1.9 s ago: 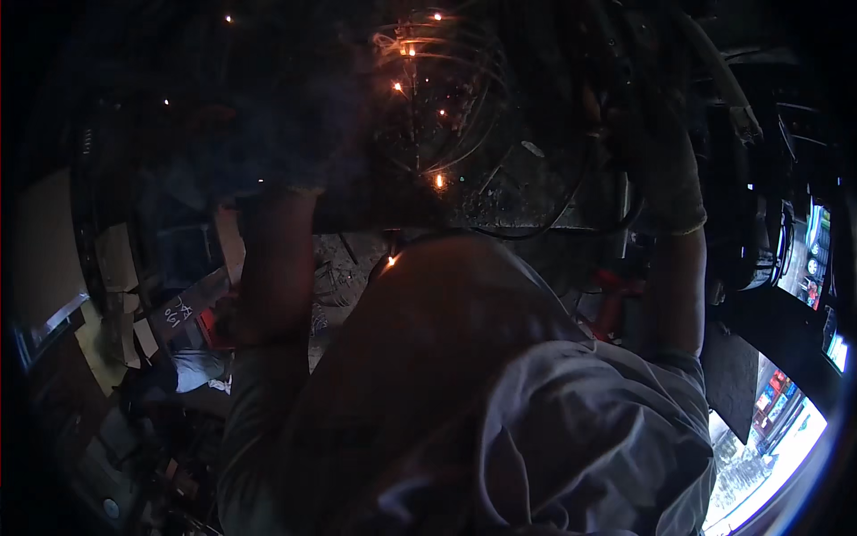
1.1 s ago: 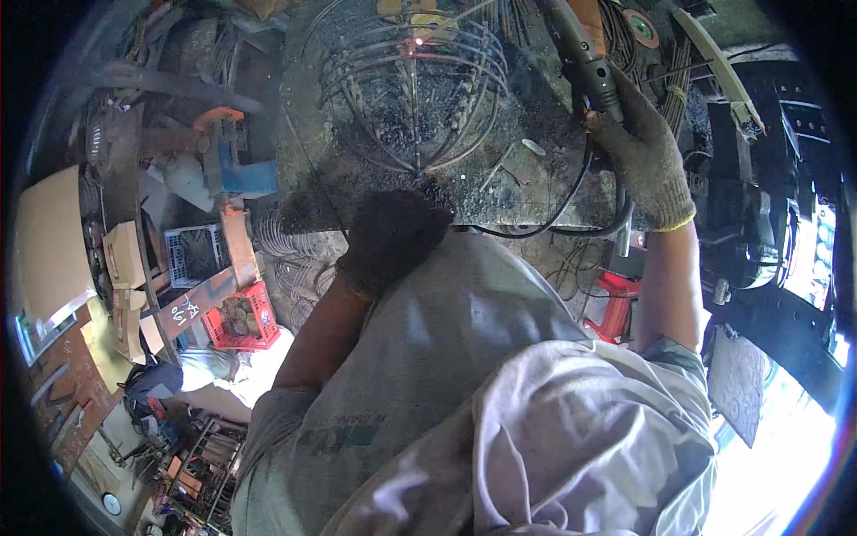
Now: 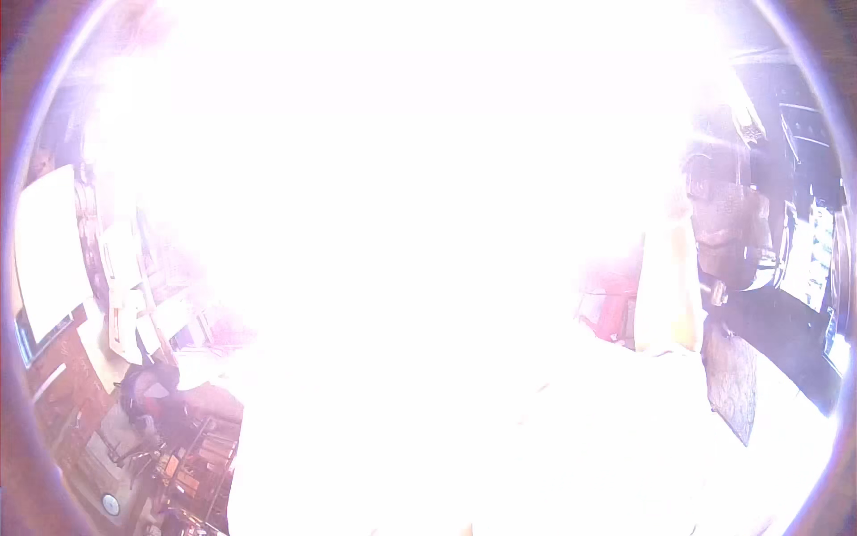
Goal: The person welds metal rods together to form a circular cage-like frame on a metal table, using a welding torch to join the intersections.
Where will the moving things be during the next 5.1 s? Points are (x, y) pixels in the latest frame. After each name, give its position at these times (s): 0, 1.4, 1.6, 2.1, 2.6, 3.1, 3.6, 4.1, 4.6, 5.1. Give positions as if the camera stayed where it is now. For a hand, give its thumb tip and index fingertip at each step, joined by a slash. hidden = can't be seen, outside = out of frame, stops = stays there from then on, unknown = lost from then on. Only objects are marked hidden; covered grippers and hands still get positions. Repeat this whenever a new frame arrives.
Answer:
welding electrode holder: hidden (582, 59) (579, 52) hidden hidden hidden (581, 41) hidden hidden hidden
left hand: (448, 221)/(426, 217) (444, 217)/(438, 217) (444, 220)/(433, 220) (451, 219)/(441, 212) (452, 214)/(443, 203) (447, 210)/(439, 202) (445, 213)/(436, 212) (449, 209)/(431, 211) (449, 211)/(435, 208) (448, 211)/(439, 202)
right hand: (581, 113)/(594, 67) (592, 115)/(604, 70) (590, 113)/(602, 64) (589, 118)/(598, 101) (588, 118)/(603, 105) (590, 113)/(606, 72) (593, 104)/(601, 58) (590, 110)/(600, 71) (594, 103)/(598, 102) (649, 138)/(662, 114)

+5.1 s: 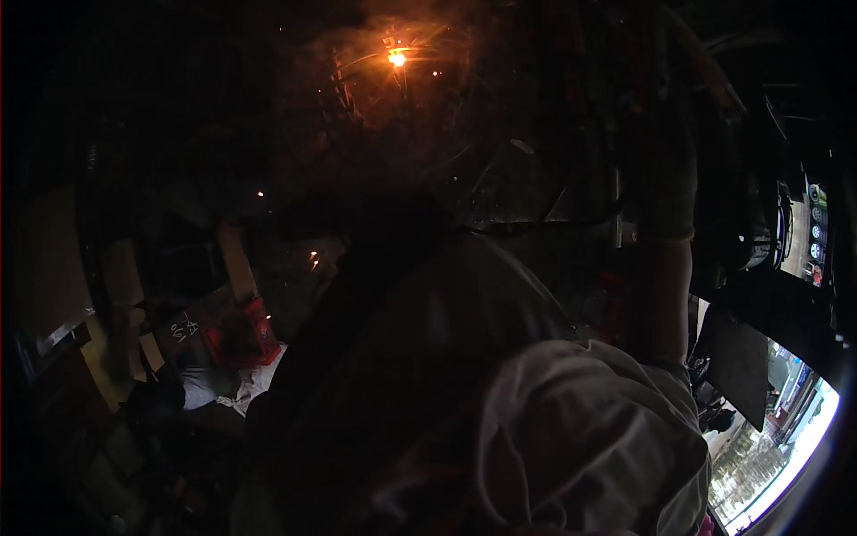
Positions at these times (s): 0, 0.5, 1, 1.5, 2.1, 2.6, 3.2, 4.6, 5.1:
welding electrode holder: hidden (803, 234) (759, 331) (743, 287) (742, 280) stops
round wire cage frame: (399, 96) (396, 78) (411, 81) (404, 82) (410, 86) (401, 88) (401, 88) (413, 84) (413, 84)
left hand: (439, 206)/(431, 199) (440, 202)/(440, 189) (431, 199)/(422, 190) (432, 202)/(414, 199) (436, 205)/(425, 193) (350, 151)/(334, 135) (356, 224)/(318, 198) (409, 193)/(396, 135) (418, 199)/(398, 153)
right hand: (628, 120)/(638, 96) (768, 265)/(760, 248) (737, 338)/(743, 326) (722, 291)/(726, 279) (696, 276)/(708, 263) (701, 270)/(711, 274) (517, 148)/(529, 122) (485, 118)/(487, 90) (484, 123)/(486, 94)

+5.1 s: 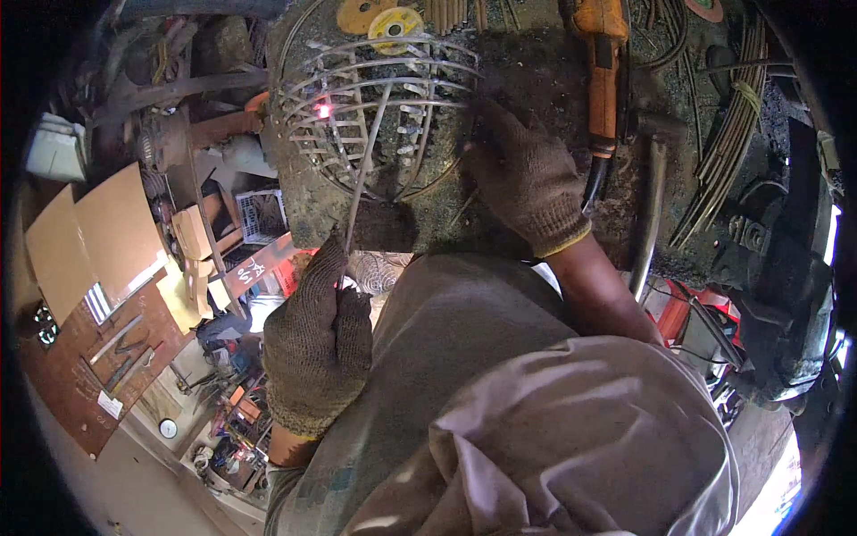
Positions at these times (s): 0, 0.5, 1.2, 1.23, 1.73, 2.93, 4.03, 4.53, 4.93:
welding electrode holder: (774, 393) (774, 393) (774, 393) (774, 393) (774, 393) (782, 358) (673, 142) (619, 117) (603, 119)
left hand: (348, 293)/(336, 240) (346, 298)/(335, 249) (346, 297)/(335, 244) (349, 297)/(337, 244) (346, 280)/(334, 235) (346, 246)/(343, 223) (345, 263)/(333, 224) (343, 275)/(340, 232) (338, 276)/(337, 229)
right hand: (476, 149)/(485, 104) (482, 156)/(491, 111) (534, 158)/(538, 130) (541, 162)/(546, 133) (690, 321)/(707, 293) (761, 352)/(762, 328) (658, 208)/(671, 151) (625, 197)/(630, 130) (610, 202)/(620, 128)

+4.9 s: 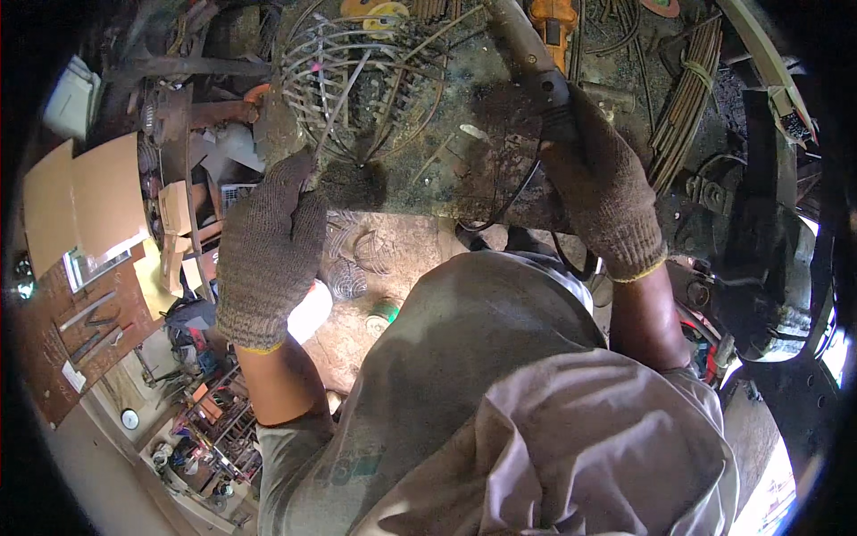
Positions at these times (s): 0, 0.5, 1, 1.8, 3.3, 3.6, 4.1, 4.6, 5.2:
thin metal rod: (340, 103) (339, 105) (332, 117) (342, 102) hidden hidden (343, 105) (326, 132) (334, 117)
left hand: (301, 202)/(308, 157) (306, 199)/(311, 160) (308, 195)/(309, 161) (315, 196)/(309, 153) (261, 218)/(259, 191) (302, 192)/(309, 163) (310, 200)/(313, 159) (304, 204)/(307, 174) (306, 201)/(312, 160)
right hand: (553, 144)/(563, 88) (548, 145)/(560, 86) (543, 153)/(545, 105) (552, 142)/(560, 90) (544, 149)/(559, 87) (559, 144)/(577, 82) (540, 155)/(552, 89) (542, 163)/(541, 138) (550, 151)/(552, 97)

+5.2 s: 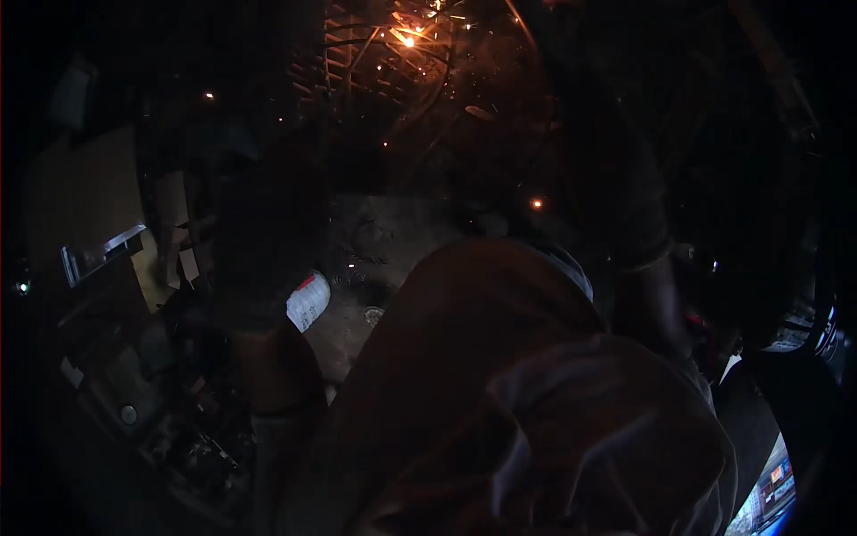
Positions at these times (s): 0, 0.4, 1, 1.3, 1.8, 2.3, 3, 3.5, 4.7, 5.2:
welding electrode holder: (534, 44) (536, 44) (532, 43) (530, 44) (532, 43) (534, 42) (544, 44) (588, 55) (618, 74) (618, 70)
left hand: (310, 175)/(317, 133) (314, 170)/(317, 130) (311, 169)/(314, 131) (303, 177)/(308, 145) (304, 174)/(311, 137) (315, 170)/(314, 130) (317, 167)/(317, 127) (294, 197)/(287, 143) (416, 158)/(397, 138) (432, 160)/(419, 133)
right hand: (561, 129)/(562, 76) (552, 118)/(561, 56) (545, 122)/(561, 61) (543, 129)/(549, 88) (567, 129)/(571, 90) (548, 122)/(561, 63) (552, 122)/(574, 63) (573, 128)/(596, 77) (605, 147)/(619, 99) (602, 142)/(615, 98)

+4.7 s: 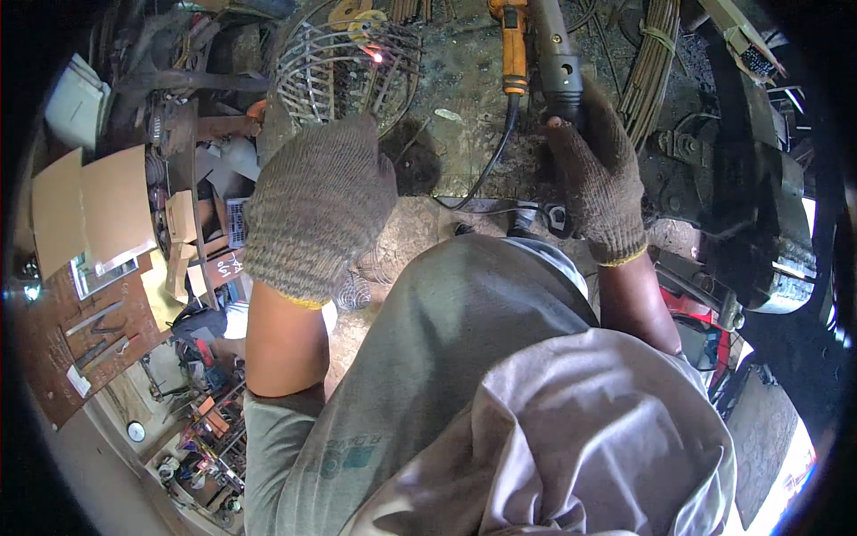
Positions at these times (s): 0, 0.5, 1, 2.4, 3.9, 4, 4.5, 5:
welding electrode holder: (556, 54) (555, 50) (551, 48) (558, 54) (160, 273) (194, 235) (208, 226) (195, 187)
thin metal rod: hidden hidden hidden hidden (218, 166) (212, 181) (240, 180) (288, 133)
left hand: (378, 152)/(364, 137) (393, 152)/(382, 131) (383, 168)/(378, 133) (379, 167)/(372, 141) (273, 251)/(268, 240) (258, 253)/(259, 246) (256, 253)/(265, 243) (225, 227)/(230, 214)
right hand: (552, 122)/(564, 78) (549, 117)/(561, 78) (545, 112)/(554, 74) (553, 128)/(563, 81) (199, 299)/(186, 263) (201, 280)/(201, 247) (226, 199)/(223, 202) (282, 145)/(290, 140)

